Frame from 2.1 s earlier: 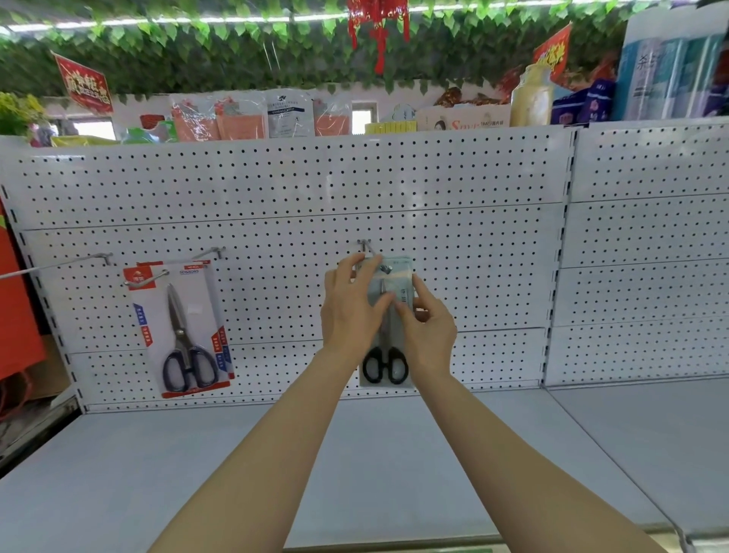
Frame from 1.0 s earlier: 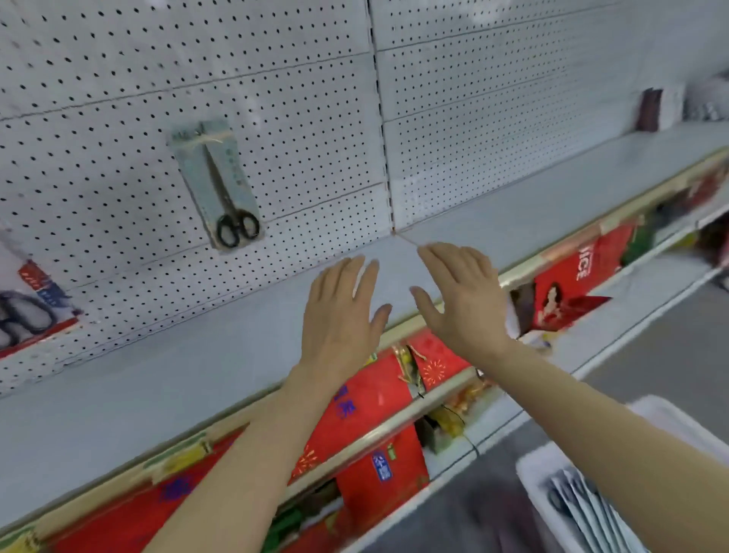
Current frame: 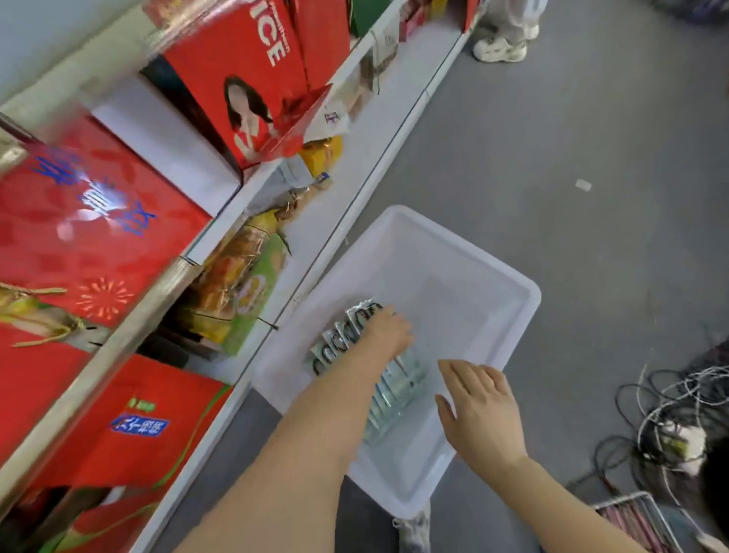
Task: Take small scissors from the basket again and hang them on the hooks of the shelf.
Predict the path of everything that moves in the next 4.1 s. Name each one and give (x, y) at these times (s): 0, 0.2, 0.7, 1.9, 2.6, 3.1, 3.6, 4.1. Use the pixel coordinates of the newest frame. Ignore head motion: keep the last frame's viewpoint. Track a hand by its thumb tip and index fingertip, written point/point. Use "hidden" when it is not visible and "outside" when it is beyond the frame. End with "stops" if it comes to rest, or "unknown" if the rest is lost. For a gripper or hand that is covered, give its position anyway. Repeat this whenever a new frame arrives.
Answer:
small scissors in pale blue pack: (394, 353) (393, 347) (350, 319) (96, 305) hidden hidden hidden hidden
small scissors in pale blue pack: (361, 377) (370, 368) (387, 352) (281, 324) hidden hidden hidden hidden
left hand: (394, 341)/(398, 343) (390, 336)/(403, 329) (353, 320)/(340, 303) (82, 304)/outside unknown
right hand: (445, 396)/(446, 367) (439, 391)/(438, 366) (428, 376)/(406, 369) (248, 313)/(245, 235) unknown

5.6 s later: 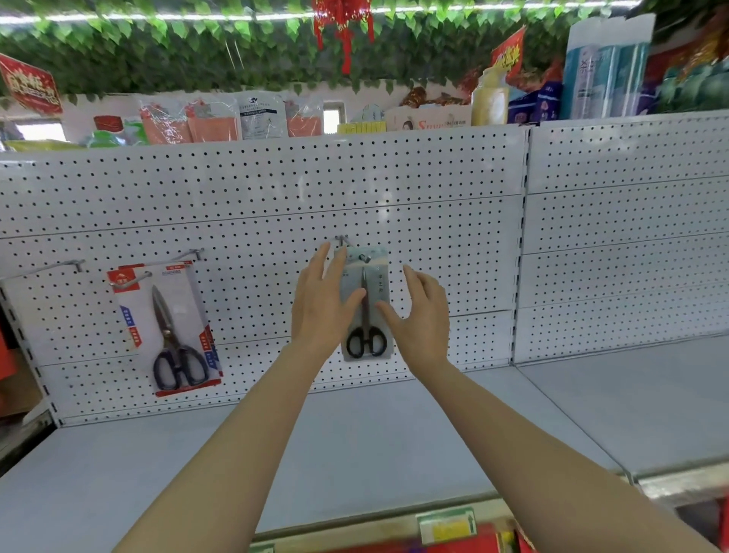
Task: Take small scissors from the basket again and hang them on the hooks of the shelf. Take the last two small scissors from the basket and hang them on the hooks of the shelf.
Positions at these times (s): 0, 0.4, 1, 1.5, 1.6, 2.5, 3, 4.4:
small scissors in pale blue pack: hidden hidden outside outside outside outside outside (390, 346)
small scissors in pale blue pack: hidden hidden outside outside outside outside outside (478, 393)
left hand: (361, 285)/(342, 245) (450, 373)/(432, 319) outside outside outside outside outside (398, 343)/(349, 309)
right hand: (378, 301)/(406, 267) (496, 373)/(516, 323) outside outside outside outside outside (470, 389)/(512, 324)

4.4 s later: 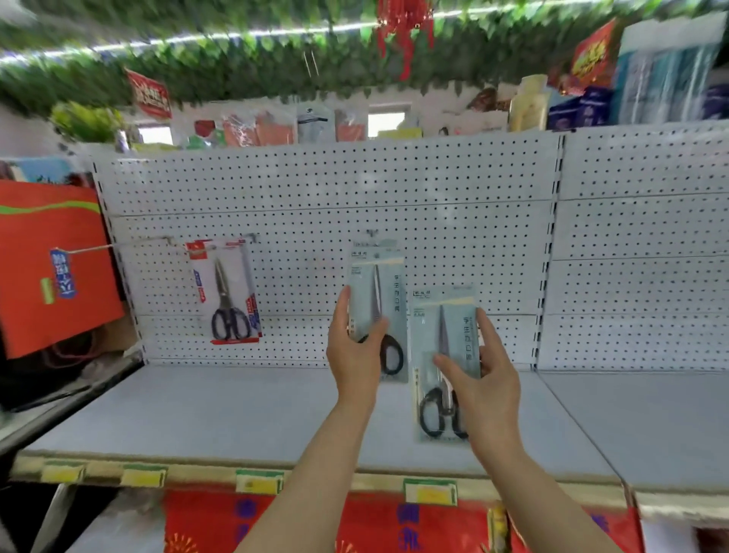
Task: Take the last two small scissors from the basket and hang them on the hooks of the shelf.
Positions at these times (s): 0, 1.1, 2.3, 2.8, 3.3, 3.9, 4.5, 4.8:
small scissors in pale blue pack: (378, 317) (368, 287) hidden hidden hidden hidden hidden hidden
small scissors in pale blue pack: (444, 363) (397, 320) (377, 290) (385, 297) stops
left hand: (385, 315)/(348, 283) (354, 287)/(338, 267) (381, 275)/(370, 240) (384, 292)/(374, 247) outside/(643, 507) outside outside outside
right hand: (435, 357)/(477, 306) (394, 318)/(424, 274) (378, 293)/(399, 263) (436, 307)/(453, 270) outside/(724, 528) outside outside outside

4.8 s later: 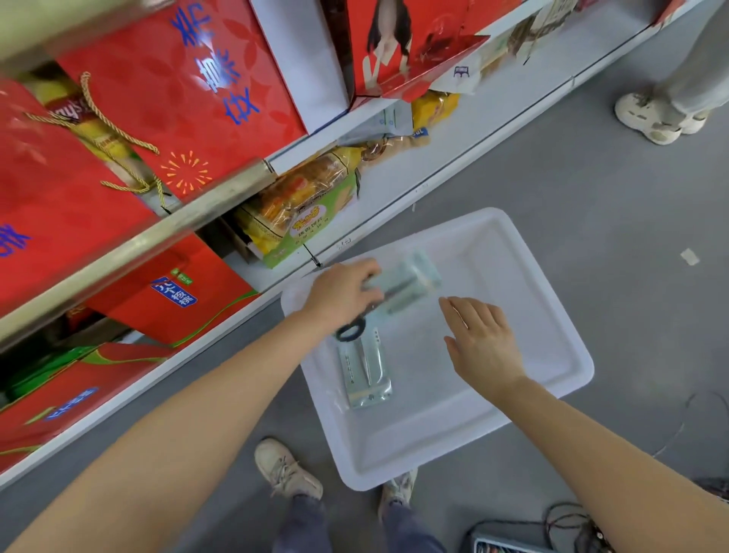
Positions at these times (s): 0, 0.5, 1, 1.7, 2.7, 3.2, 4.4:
small scissors in pale blue pack: (385, 296) (278, 262) (256, 279) hidden hidden hidden hidden
small scissors in pale blue pack: (364, 363) (361, 355) (388, 344) outside hidden hidden hidden
left hand: (379, 289)/(372, 282) (276, 269)/(267, 261) (251, 278)/(230, 260) unknown
right hand: (456, 341)/(450, 303) (387, 347)/(361, 348) (393, 353)/(378, 327) outside unknown

